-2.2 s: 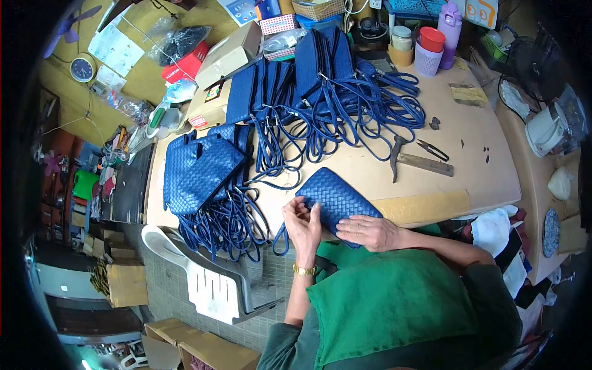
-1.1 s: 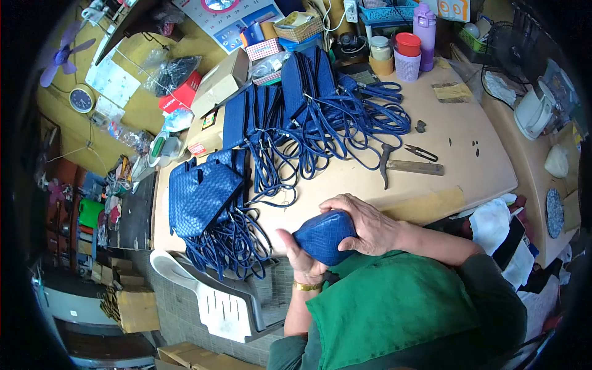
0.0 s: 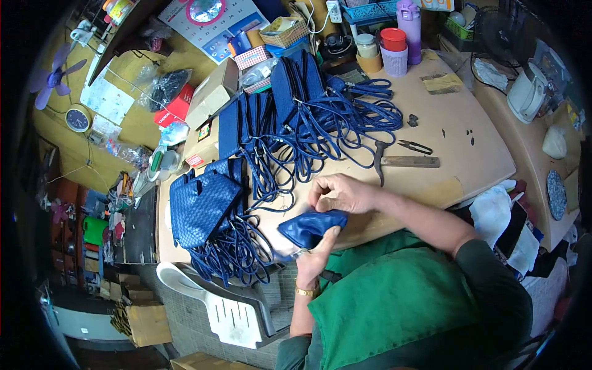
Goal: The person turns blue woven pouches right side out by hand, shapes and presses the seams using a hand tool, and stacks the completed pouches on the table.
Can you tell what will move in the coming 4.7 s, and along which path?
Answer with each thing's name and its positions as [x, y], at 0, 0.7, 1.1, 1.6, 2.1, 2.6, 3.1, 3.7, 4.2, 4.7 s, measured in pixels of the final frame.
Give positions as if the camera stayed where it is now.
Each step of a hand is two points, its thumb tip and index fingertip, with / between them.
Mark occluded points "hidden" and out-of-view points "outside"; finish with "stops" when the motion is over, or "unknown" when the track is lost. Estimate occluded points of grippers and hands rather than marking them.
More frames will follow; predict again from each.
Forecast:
blue woven pouch with wrist strap: [312, 228] [318, 222] [315, 225] [314, 219] [314, 217] [315, 217] [313, 223] [333, 235] [333, 234] [342, 228]
hammer with wooden handle: [401, 162] [401, 162] [401, 162] [399, 162] [379, 199] [378, 213] [387, 160] stops
left hand: [334, 228]/[328, 220] [351, 233]/[337, 212] [354, 235]/[343, 215] [349, 217]/[340, 219] [343, 214]/[335, 209] [340, 214]/[335, 206] [307, 220]/[316, 213] [316, 234]/[329, 216] [307, 242]/[328, 217] [302, 225]/[318, 208]
right hand: [315, 209]/[315, 206] [317, 210]/[345, 209] [324, 217]/[344, 215] [394, 165]/[401, 155] [380, 214]/[378, 196] [377, 223]/[378, 209] [385, 170]/[375, 152] [329, 191]/[341, 212] [329, 189]/[343, 207] [341, 191]/[343, 195]

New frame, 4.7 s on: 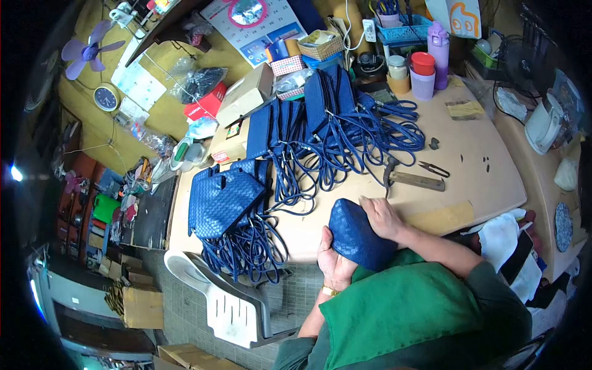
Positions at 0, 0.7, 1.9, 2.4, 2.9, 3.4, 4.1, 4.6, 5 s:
blue woven pouch with wrist strap: [359, 236] [364, 226] [332, 238] [327, 229] [341, 235] [337, 233] [356, 204] [355, 229] [383, 209]
left hand: [321, 229]/[339, 215] [339, 252]/[353, 231] [292, 231]/[328, 213] [307, 241]/[325, 216] [313, 236]/[330, 215] [325, 236]/[335, 217] [342, 244]/[345, 233] [345, 234]/[343, 226] [345, 246]/[342, 247]
right hand: [362, 201]/[363, 206] [352, 196]/[373, 196] [347, 208]/[343, 198] [340, 229]/[328, 188] [342, 211]/[332, 206] [347, 212]/[331, 205] [385, 193]/[382, 187] [359, 232]/[362, 199] [339, 241]/[339, 234]

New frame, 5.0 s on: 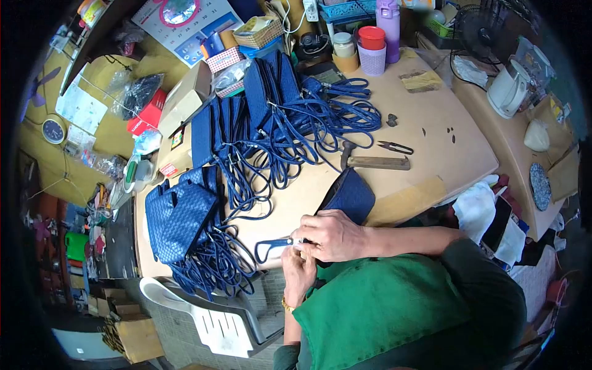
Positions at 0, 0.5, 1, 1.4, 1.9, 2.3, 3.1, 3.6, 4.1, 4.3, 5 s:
blue woven pouch with wrist strap: [346, 202] [342, 204] [327, 212] [336, 207] [332, 216] [334, 214] [324, 219] [317, 223] [324, 216] [329, 215] [337, 244]
hammer with wooden handle: [369, 162] [369, 162] [369, 162] [369, 162] [373, 150] [387, 183] [341, 182] [282, 201] [369, 169] [391, 180] [383, 161]
left hand: [312, 248]/[310, 249] [316, 241]/[313, 243] [298, 243]/[298, 236] [297, 249]/[307, 239] [365, 238]/[364, 210] [366, 232]/[364, 208] [343, 240]/[332, 223] [343, 238]/[331, 221] [343, 238]/[332, 221] [340, 237]/[332, 221] [295, 224]/[298, 239]
right hand: [303, 247]/[301, 239] [304, 239]/[306, 232] [371, 169]/[373, 168] [427, 245]/[429, 250] [363, 155]/[368, 142] [381, 188]/[383, 174] [340, 193]/[343, 176] [283, 209]/[283, 194] [368, 179]/[373, 166] [388, 187]/[393, 176] [323, 232]/[330, 228]

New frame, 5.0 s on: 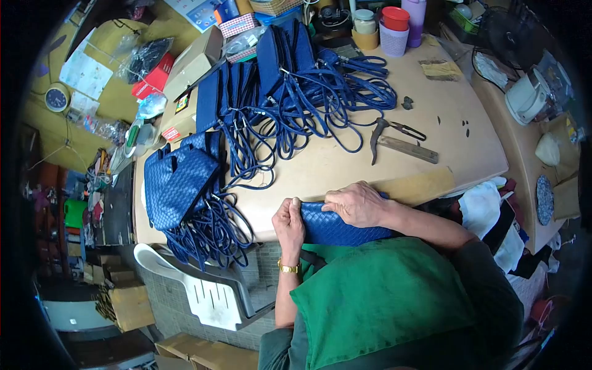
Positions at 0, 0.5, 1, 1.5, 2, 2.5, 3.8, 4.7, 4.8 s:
blue woven pouch with wrist strap: [340, 223] [326, 167] [150, 171] [153, 188] stops
blue woven pouch with wrist strap: [182, 188] [182, 188] [182, 188] [192, 176] [156, 161] [70, 186] [196, 83] [325, 177] [333, 180]
black thread snips: [408, 130] [408, 130] [408, 130] [399, 125] [402, 125] [402, 124] [403, 128] [376, 162] [379, 161]
left hand: [297, 198]/[299, 213] [326, 213]/[320, 186] [171, 216]/[157, 202] [223, 192]/[201, 164] [169, 170]/[144, 156] [65, 178]/[59, 175] [177, 147]/[180, 122] [350, 169]/[353, 156] [356, 174]/[358, 160]
right hand: [326, 208]/[334, 206] [350, 145]/[354, 158] [389, 140]/[388, 137] [399, 133]/[402, 123] [400, 132]/[403, 120] [401, 131]/[402, 120] [393, 130]/[398, 124] [362, 170]/[362, 154] [364, 168]/[363, 155]

